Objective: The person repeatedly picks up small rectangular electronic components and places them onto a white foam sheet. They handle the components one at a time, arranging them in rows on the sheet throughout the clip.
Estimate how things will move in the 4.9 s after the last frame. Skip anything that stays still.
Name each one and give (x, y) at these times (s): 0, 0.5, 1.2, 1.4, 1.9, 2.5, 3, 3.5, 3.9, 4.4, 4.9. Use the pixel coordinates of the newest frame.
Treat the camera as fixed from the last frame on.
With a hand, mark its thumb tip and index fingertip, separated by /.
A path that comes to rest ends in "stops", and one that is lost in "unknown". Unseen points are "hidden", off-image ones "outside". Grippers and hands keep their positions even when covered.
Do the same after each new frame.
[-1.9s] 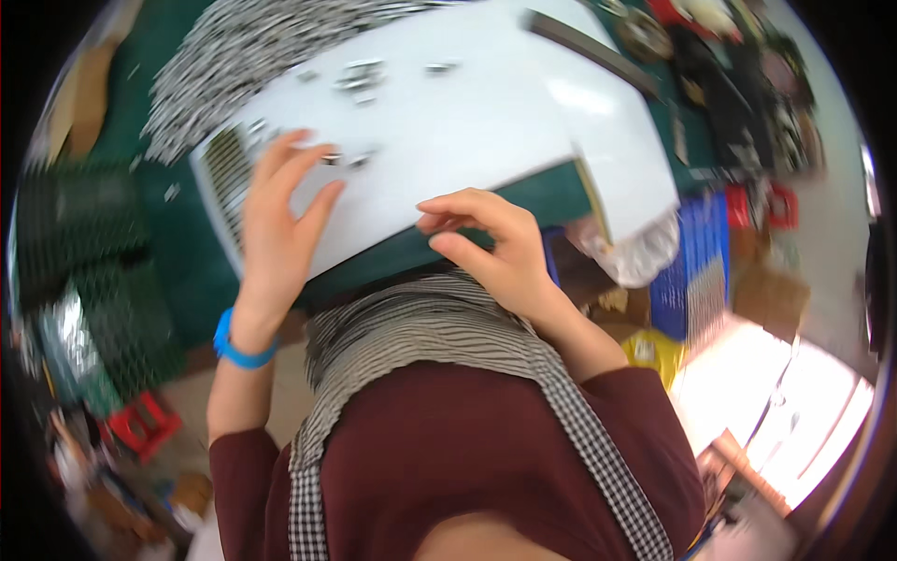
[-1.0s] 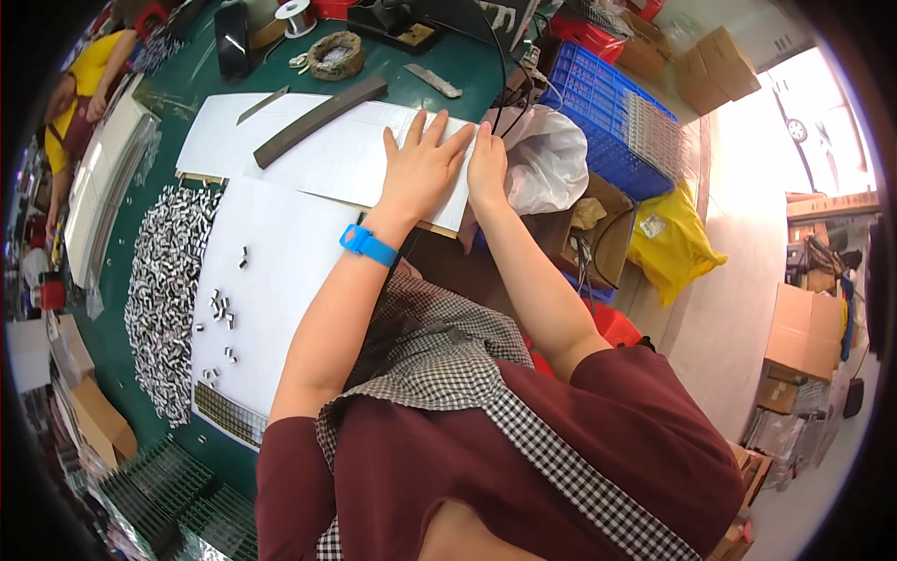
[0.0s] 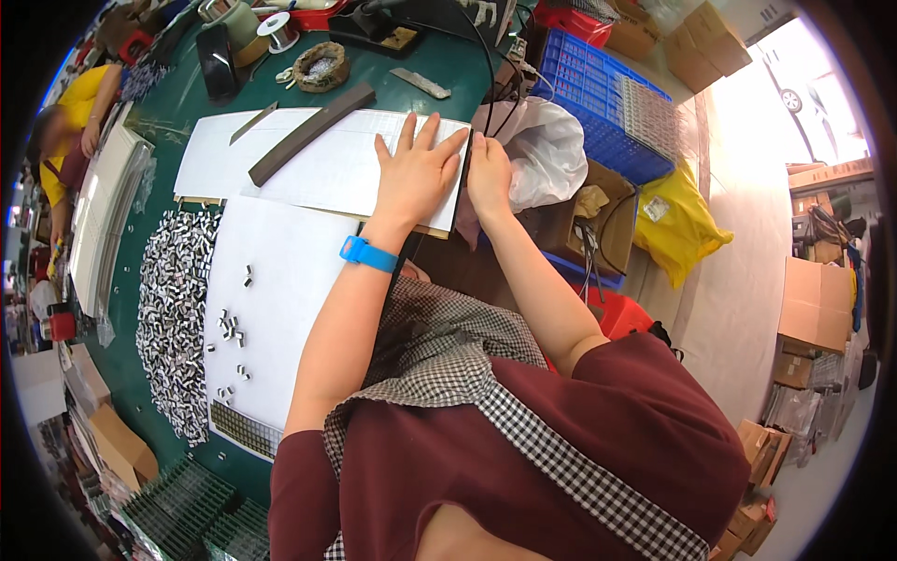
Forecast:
short black foam strip with white backing: (468, 160) (473, 162) (480, 164) (503, 160) (325, 292) (304, 301) (292, 378) (302, 387) (323, 400) (319, 375) (307, 384)
right hand: (479, 134)/(473, 144) (477, 130)/(461, 136) (500, 133)/(487, 147) (502, 125)/(487, 141) (300, 272)/(298, 294) (279, 284)/(280, 300) (299, 382)/(286, 374) (302, 394)/(285, 392) (330, 398)/(309, 398) (303, 376)/(302, 377) (309, 396)/(297, 384)

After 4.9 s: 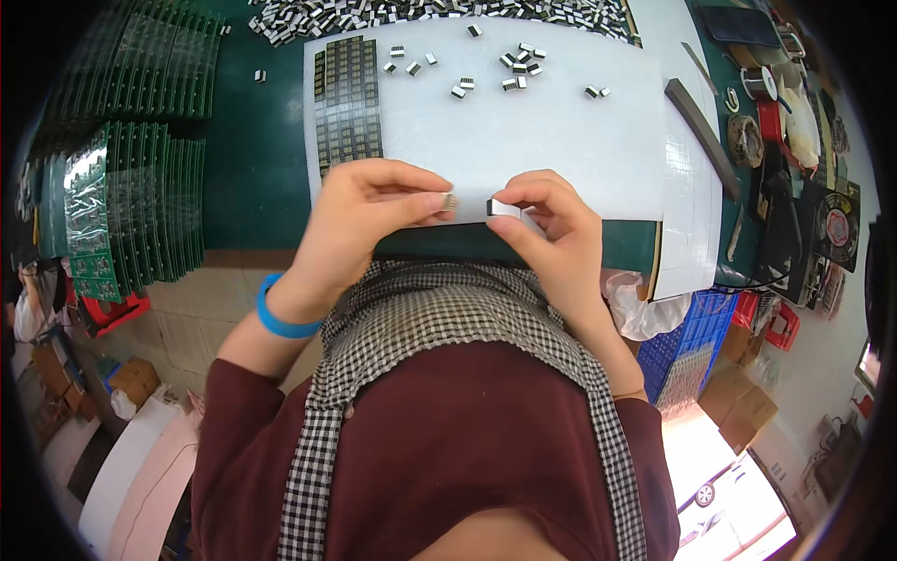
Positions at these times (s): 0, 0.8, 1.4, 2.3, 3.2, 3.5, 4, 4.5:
short black foam strip with white backing: (513, 213) (503, 243) (529, 226) (516, 222) (516, 223) (513, 214) (503, 222) (495, 224)
small black and gold label: (448, 202) (469, 240) hidden hidden hidden hidden hidden hidden
small black and gold label: hidden hidden hidden hidden hidden (380, 159) (472, 214) (479, 215)
left hand: (434, 196)/(443, 188) (455, 235)/(477, 209) (370, 185)/(379, 164) (478, 215)/(485, 202) (375, 189)/(379, 181) (368, 167)/(375, 153) (456, 198)/(476, 198) (474, 214)/(480, 187)
right hand: (494, 217)/(502, 195) (484, 240)/(488, 225) (517, 191)/(489, 191) (494, 228)/(505, 209) (514, 189)/(484, 194) (486, 223)/(495, 198) (473, 230)/(490, 204) (484, 223)/(490, 205)

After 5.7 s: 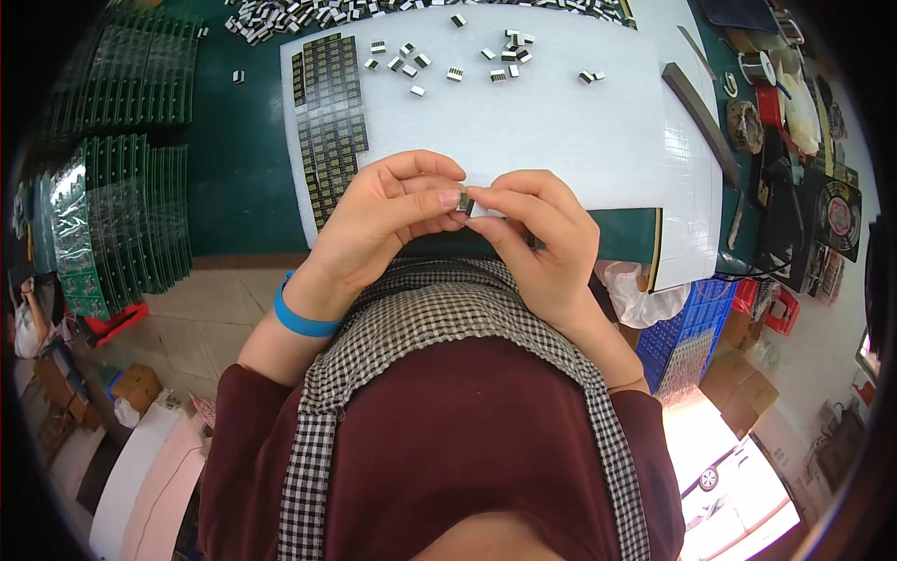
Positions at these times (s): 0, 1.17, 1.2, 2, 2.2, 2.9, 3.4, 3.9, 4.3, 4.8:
short black foam strip with white backing: (491, 212) (506, 245) (505, 244) (492, 212) (494, 213) (511, 211) (503, 216) (521, 203) (520, 206) (491, 206)
small black and white labelled piece: (464, 202) (464, 247) (460, 247) (462, 122) stops
small black and gold label: hidden hidden hidden (437, 201) (465, 203) hidden hidden hidden hidden hidden
left hand: (448, 191)/(463, 172) (454, 237)/(473, 202) (450, 243)/(475, 210) (422, 195)/(438, 157) (453, 197)/(460, 159) (435, 152)/(458, 82) (479, 240)/(500, 183) (457, 211)/(455, 135) (359, 161)/(366, 142) (444, 193)/(459, 183)
right hand: (477, 222)/(476, 190) (477, 244)/(476, 230) (477, 250)/(476, 235) (474, 222)/(484, 198) (475, 219)/(483, 199) (588, 144)/(505, 128) (564, 153)/(498, 133) (535, 173)/(502, 171) (536, 178)/(500, 184) (479, 212)/(486, 191)

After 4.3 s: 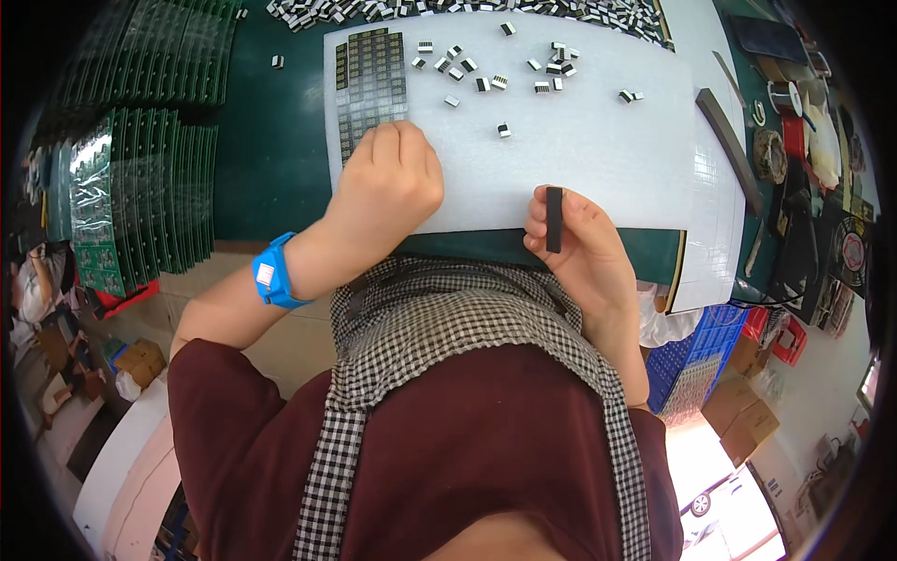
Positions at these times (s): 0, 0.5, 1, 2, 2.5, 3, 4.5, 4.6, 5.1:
short black foam strip with white backing: (554, 219) (527, 216) (499, 242) (523, 210) (517, 216) (546, 212) (532, 210) (527, 212) (537, 207)
small black and gold label: hidden (500, 208) (491, 241) hidden hidden hidden hidden hidden hidden
small black and gold label: hidden hidden hidden (484, 197) (501, 212) hidden hidden hidden hidden
left hand: (395, 159)/(404, 141) (482, 200)/(497, 191) (484, 239)/(503, 224) (470, 191)/(482, 164) (489, 207)/(497, 177) (430, 133)/(448, 78) (421, 111)/(429, 69) (390, 124)/(401, 94) (461, 178)/(467, 163)
right hand: (571, 193)/(535, 195) (514, 222)/(523, 201) (503, 245)/(504, 229) (515, 217)/(523, 196) (513, 220)/(521, 206) (547, 202)/(538, 190) (531, 219)/(531, 205) (526, 222)/(527, 208) (525, 214)/(537, 193)

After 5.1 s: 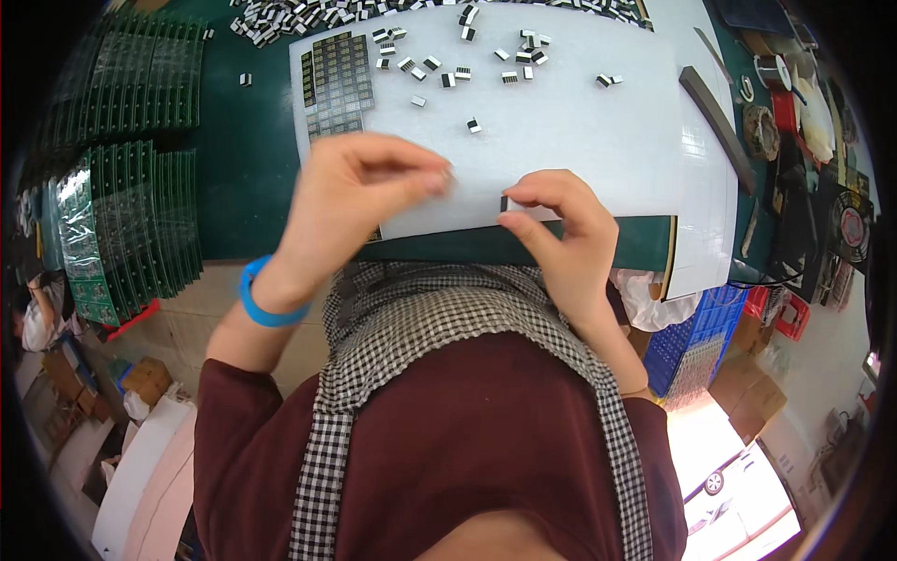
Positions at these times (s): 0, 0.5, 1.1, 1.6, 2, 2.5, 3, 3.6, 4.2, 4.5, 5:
short black foam strip with white backing: (516, 205) (514, 203) (512, 202) (503, 205) (500, 212) (500, 207) (513, 195) (509, 198) (506, 200) (507, 196) (483, 217)
left hand: (434, 182)/(440, 166) (473, 232)/(492, 199) (363, 126)/(373, 106) (459, 198)/(471, 162) (474, 201)/(480, 169) (411, 130)/(436, 95) (376, 112)/(380, 87) (482, 221)/(491, 179) (361, 113)/(373, 82) (363, 108)/(369, 92) (469, 208)/(477, 173)
right hand: (504, 213)/(514, 191) (484, 234)/(490, 219) (517, 202)/(506, 184) (501, 218)/(506, 192) (498, 218)/(508, 199) (503, 213)/(498, 198) (514, 203)/(511, 180) (489, 225)/(489, 197) (510, 210)/(506, 193) (514, 205)/(506, 188) (491, 223)/(499, 184)

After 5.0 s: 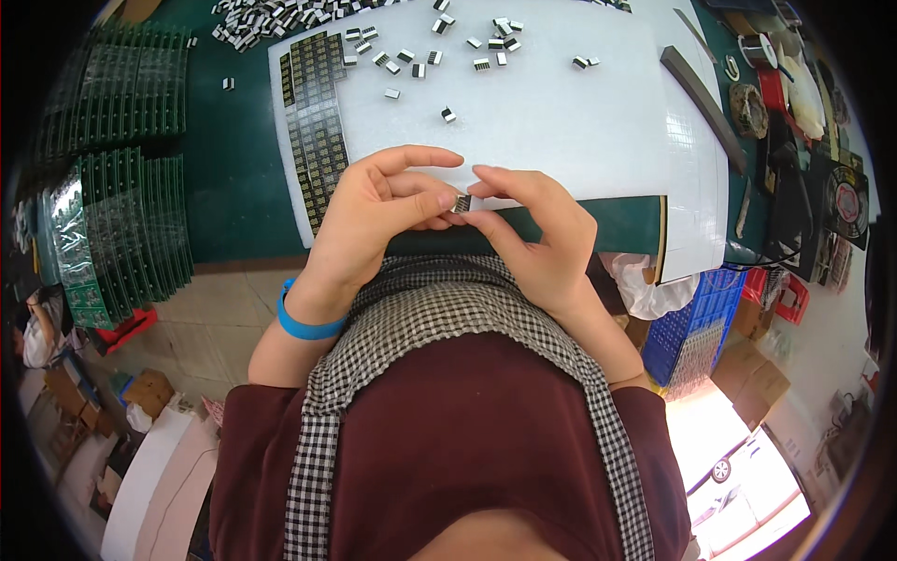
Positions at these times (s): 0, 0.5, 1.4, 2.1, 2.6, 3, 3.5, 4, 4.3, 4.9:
short black foam strip with white backing: (464, 203) (463, 215) (497, 185) hidden hidden hidden hidden hidden hidden hidden
short black foam strip with white backing: hidden hidden hidden hidden hidden hidden (694, 276) (719, 302) (635, 222) (564, 177)
left hand: (449, 195)/(457, 161) (462, 217)/(466, 171) (325, 66)/(343, 22) (473, 199)/(480, 158) outside (659, 256)/(693, 262) (654, 255)/(688, 252) (352, 245)/(363, 216) (353, 247)/(370, 222) (350, 233)/(357, 219)
right hand: (473, 210)/(477, 168) (477, 226)/(461, 192) (497, 195)/(502, 153) (479, 216)/(471, 192) (687, 298)/(671, 287) (689, 277)/(679, 253) (680, 271)/(680, 245) (741, 292)/(733, 282) (669, 198)/(638, 182) (572, 149)/(545, 148)

